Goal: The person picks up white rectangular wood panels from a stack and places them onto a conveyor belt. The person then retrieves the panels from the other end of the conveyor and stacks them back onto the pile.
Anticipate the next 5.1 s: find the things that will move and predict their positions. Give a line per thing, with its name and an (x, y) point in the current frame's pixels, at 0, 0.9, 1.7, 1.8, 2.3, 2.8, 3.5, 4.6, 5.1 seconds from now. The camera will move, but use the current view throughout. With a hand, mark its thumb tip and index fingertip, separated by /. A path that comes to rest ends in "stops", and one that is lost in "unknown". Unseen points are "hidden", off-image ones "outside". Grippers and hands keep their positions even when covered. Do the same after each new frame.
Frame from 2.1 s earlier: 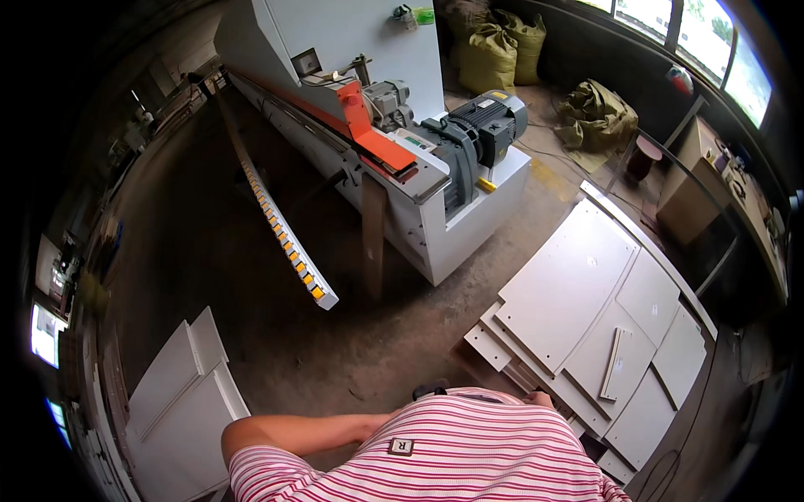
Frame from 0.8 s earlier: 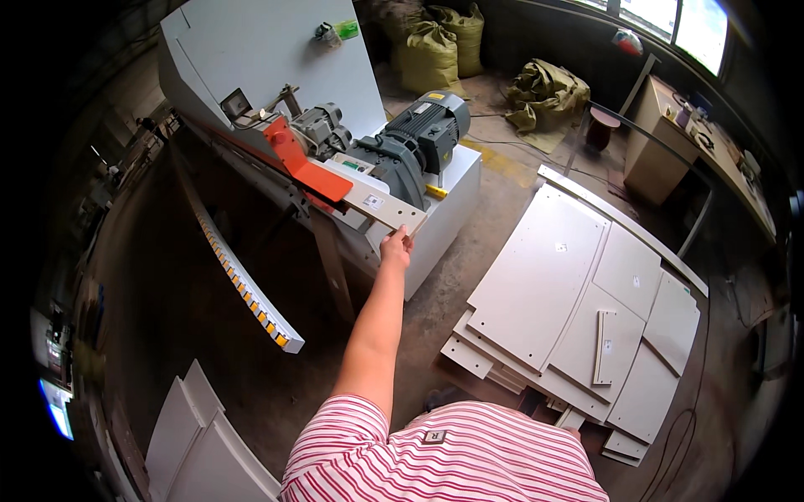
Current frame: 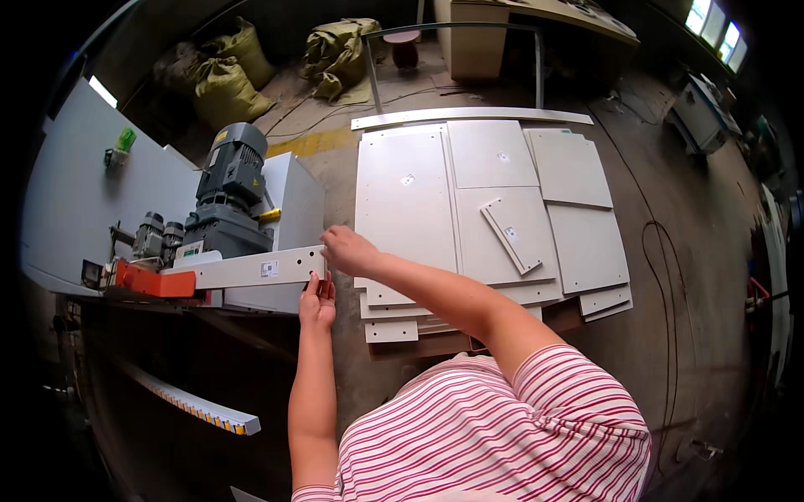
long narrow white wood strip: (232, 271) (349, 264) (472, 191) (467, 193) (456, 189) stops
long narrow white wood strip: hidden hidden hidden hidden hidden hidden hidden (211, 274) (236, 274)
left hand: (315, 275)/(315, 273) (362, 371)/(368, 369) (366, 409)/(370, 408) (368, 413)/(372, 412) (383, 403)/(385, 402) (378, 410)/(379, 410) (288, 358)/(295, 355) (265, 272)/(267, 273) (319, 269)/(318, 269)
right hand: (325, 254)/(327, 241) (485, 240)/(499, 252) (488, 261)/(501, 270) (483, 262)/(498, 268) (478, 321)/(481, 318) (457, 312)/(460, 310) (473, 324)/(477, 323) (501, 332)/(504, 332) (429, 256)/(433, 259)

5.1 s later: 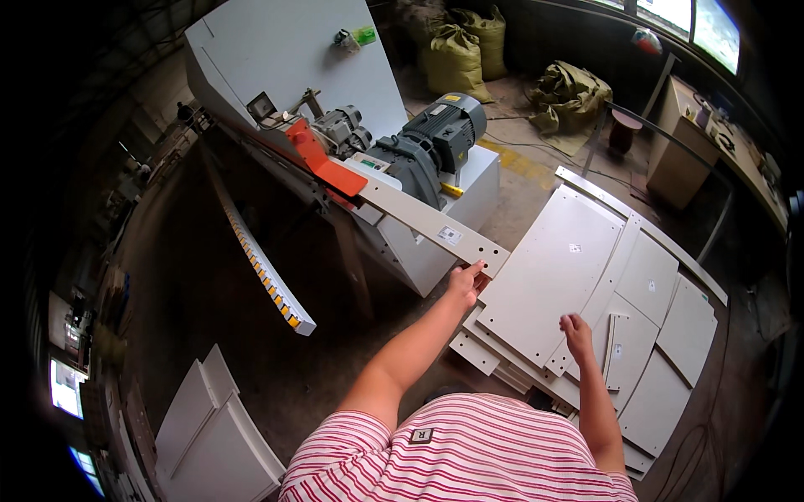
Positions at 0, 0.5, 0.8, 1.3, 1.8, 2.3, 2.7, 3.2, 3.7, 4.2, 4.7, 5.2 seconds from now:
long narrow white wood strip: (404, 211) (423, 223) (461, 257) (659, 291) (674, 330) (664, 329) (658, 320) (648, 312) (633, 311) stops
short white wood strip: (616, 353) (616, 353) (616, 353) (616, 353) (616, 353) (616, 353) (616, 353) (606, 337) stops
left hand: (481, 263)/(479, 262) (517, 307)/(519, 305) (461, 346)/(466, 347) (415, 385)/(416, 385) (425, 399)/(421, 399) (441, 424)/(438, 424) (441, 421)/(438, 422) (440, 428)/(437, 429) (440, 421)/(437, 421) (422, 408)/(424, 407) (395, 403)/(396, 405) (406, 397)/(407, 398)
right hand: (565, 320)/(563, 324) (502, 292)/(520, 259) (552, 339)/(567, 314) (610, 402)/(631, 402) (616, 411)/(631, 416) (607, 406)/(623, 409) (614, 403)/(631, 402) (592, 383)/(610, 385) (571, 402)/(578, 401) (532, 391)/(536, 391) (525, 390)/(530, 390) (521, 391)/(529, 390)

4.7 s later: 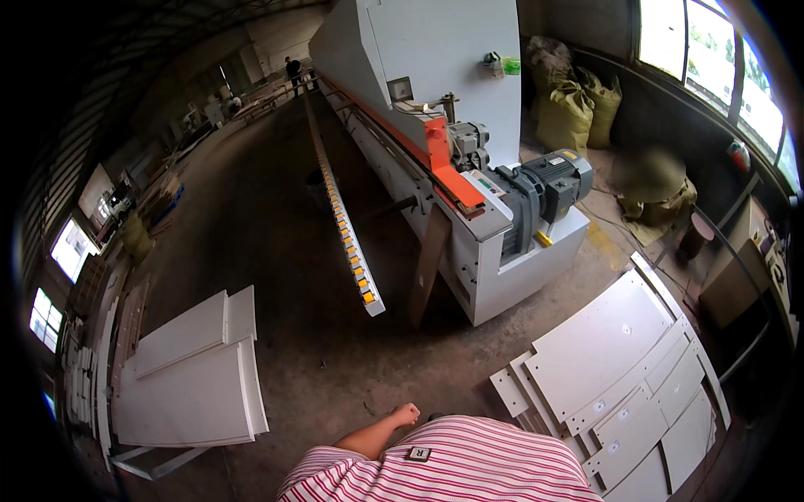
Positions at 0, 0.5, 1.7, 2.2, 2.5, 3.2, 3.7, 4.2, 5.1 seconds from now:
left hand: (418, 412)/(417, 414) (432, 409)/(431, 411) (431, 413)/(430, 415) (433, 413)/(431, 415) (432, 412)/(431, 413) (431, 413)/(430, 414) (432, 412)/(430, 413) (426, 365)/(429, 369) (394, 232)/(401, 240)
right hand: (540, 441)/(544, 443) (536, 440)/(541, 443) (530, 447)/(535, 449) (530, 446)/(534, 447) (529, 446)/(534, 447) (529, 448)/(534, 449) (530, 448)/(534, 449) (530, 450)/(535, 451) (526, 463)/(530, 466)

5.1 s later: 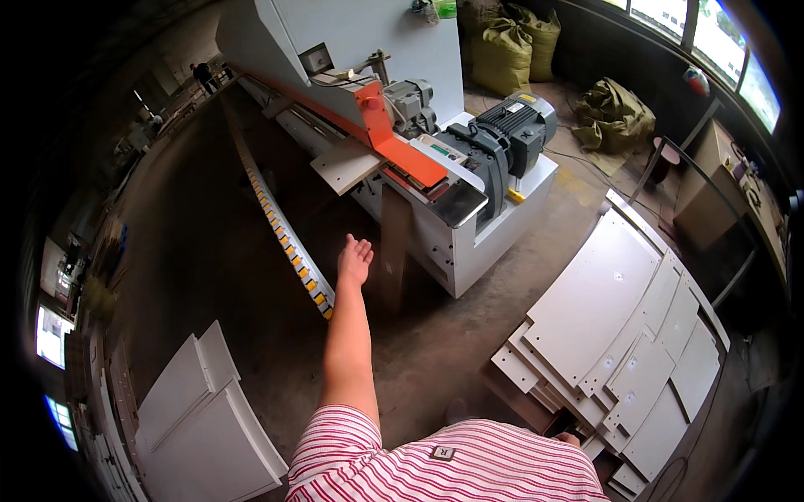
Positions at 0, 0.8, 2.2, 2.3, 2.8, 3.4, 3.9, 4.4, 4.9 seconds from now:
small square white wood panel: (347, 164) (418, 207) (661, 441) (660, 442) (658, 443) (658, 443) (658, 443) (658, 443) (665, 438)
small square white wood panel: (276, 107) (276, 107) (276, 107) (276, 107) (276, 107) (276, 107) (434, 201) (622, 340) (642, 416)
left hand: (350, 235)/(360, 238) (412, 255)/(412, 256) (499, 419)/(492, 418) (498, 420)/(492, 419) (508, 422)/(501, 422) (363, 250)/(367, 258) (380, 230)/(383, 230) (536, 367)/(533, 362) (609, 430)/(594, 428)
right hand: (552, 440)/(556, 440) (551, 417)/(553, 414) (658, 457)/(661, 459) (660, 461)/(667, 461) (600, 445)/(598, 446) (587, 439)/(586, 440) (560, 460)/(561, 461) (611, 458)/(611, 461) (640, 438)/(653, 440)

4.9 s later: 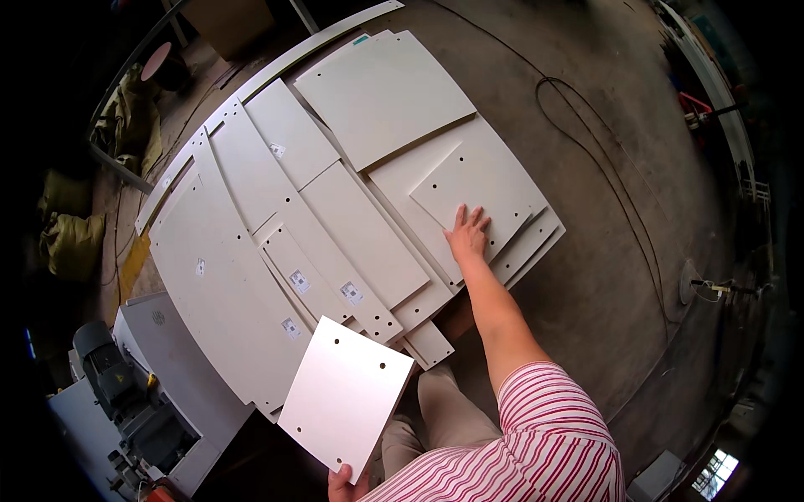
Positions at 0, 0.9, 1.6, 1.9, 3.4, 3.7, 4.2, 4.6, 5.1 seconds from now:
small square white wood panel: (344, 395) (320, 303) (322, 279) stops
left hand: (343, 469)/(347, 451) (379, 388)/(383, 379) outside/(382, 500) outside outside outside outside outside outside
right hand: (450, 233)/(467, 206) (356, 311)/(349, 296) (421, 389)/(426, 379) (356, 435)/(355, 425) (355, 478)/(350, 470) (352, 469)/(348, 462) (348, 475)/(344, 468) (341, 472)/(338, 464) (346, 480)/(345, 473)

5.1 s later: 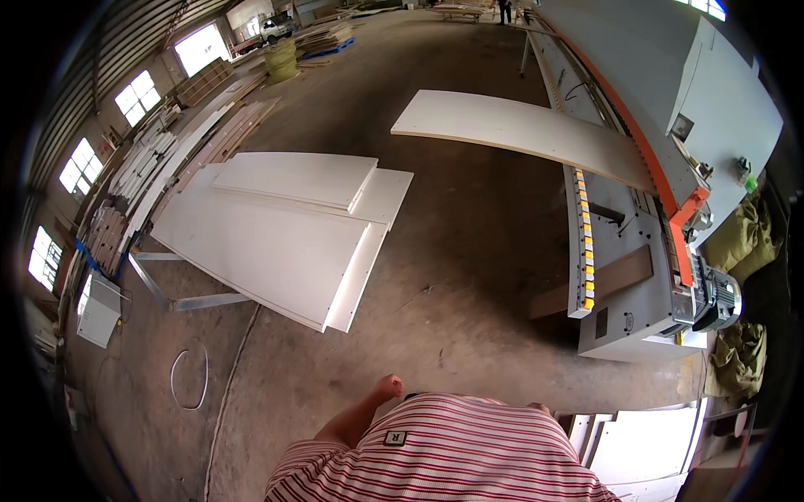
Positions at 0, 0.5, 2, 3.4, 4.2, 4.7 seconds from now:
large rectangular white wood panel: (534, 129) (534, 129) (584, 268) (393, 146) (316, 148) (276, 161)
left hand: (404, 386)/(402, 387) (385, 379)/(383, 381) (394, 269)/(411, 265) (347, 206)/(354, 214) (318, 180)/(313, 187) (360, 302)/(351, 306)
right hand: (524, 410)/(525, 412) (520, 413)/(521, 416) (669, 309)/(684, 311) (556, 155)/(563, 165) (385, 148)/(384, 152) (407, 222)/(407, 225)

